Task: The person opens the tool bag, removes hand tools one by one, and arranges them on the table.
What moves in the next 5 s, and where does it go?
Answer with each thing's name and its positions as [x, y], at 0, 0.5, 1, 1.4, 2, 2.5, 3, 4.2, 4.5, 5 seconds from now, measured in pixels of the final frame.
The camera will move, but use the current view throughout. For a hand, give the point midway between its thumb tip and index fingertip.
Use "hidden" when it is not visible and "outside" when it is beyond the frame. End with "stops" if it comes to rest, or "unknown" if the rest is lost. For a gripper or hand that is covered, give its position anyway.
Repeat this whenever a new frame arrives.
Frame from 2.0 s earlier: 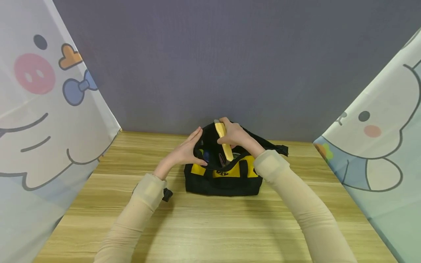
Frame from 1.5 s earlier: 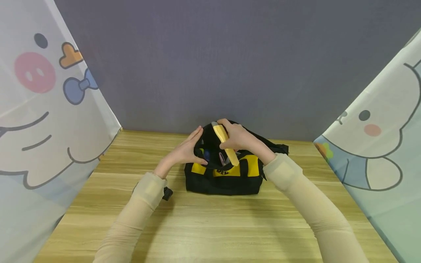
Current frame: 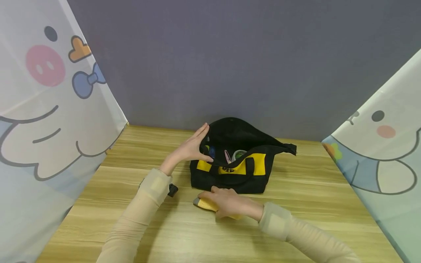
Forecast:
right hand: [206, 212] [205, 212] [204, 208] [203, 207] [215, 188] [221, 153] [216, 149] [210, 150] stops

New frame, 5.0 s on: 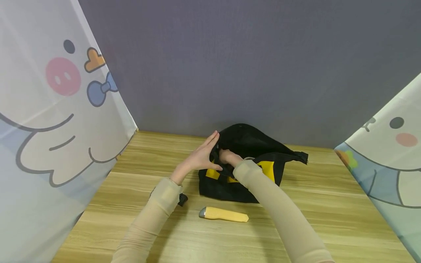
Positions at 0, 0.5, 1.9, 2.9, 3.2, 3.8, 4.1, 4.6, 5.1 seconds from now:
blue glue stick: hidden hidden [229, 161] [235, 154] [235, 153] [238, 152] [239, 150] [243, 149] [250, 147]

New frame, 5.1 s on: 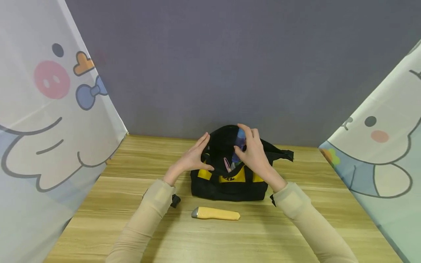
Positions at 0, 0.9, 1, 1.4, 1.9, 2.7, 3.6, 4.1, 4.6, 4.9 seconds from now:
blue glue stick: [239, 146] [264, 145] [268, 145] [279, 156] [294, 165] [298, 174] stops
right hand: [236, 136] [265, 134] [269, 136] [282, 147] [299, 158] [303, 168] [303, 173] [302, 173] [304, 171] [305, 162]

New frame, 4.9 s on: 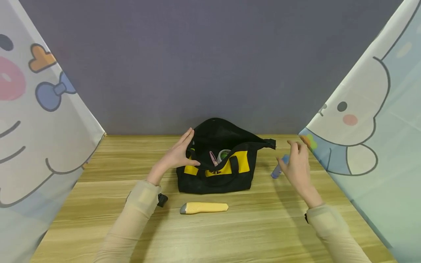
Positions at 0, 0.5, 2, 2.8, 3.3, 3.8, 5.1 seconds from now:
right hand: [287, 151] [263, 135] [213, 151] [219, 159] unknown

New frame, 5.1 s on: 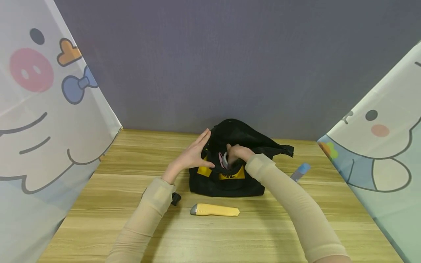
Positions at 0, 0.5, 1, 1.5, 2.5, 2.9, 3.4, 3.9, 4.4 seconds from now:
white tape roll: [232, 160] [230, 158] [230, 155] [229, 151] [231, 146] [231, 146] [235, 150] [241, 155] [247, 163]
right hand: [228, 156] [224, 156] [223, 155] [223, 152] [224, 146] [224, 147] [230, 149] [237, 156] [243, 165]

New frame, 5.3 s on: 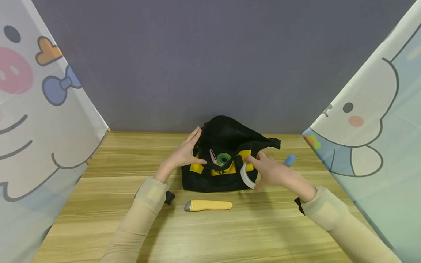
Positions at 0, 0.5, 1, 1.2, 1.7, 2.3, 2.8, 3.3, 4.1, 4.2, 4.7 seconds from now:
white tape roll: [253, 175] [265, 183] [270, 188] [272, 189] stops
right hand: [250, 179] [263, 187] [270, 191] [270, 193] [269, 194] [269, 193] [269, 195] [269, 194] [270, 188] [270, 187] [259, 166]

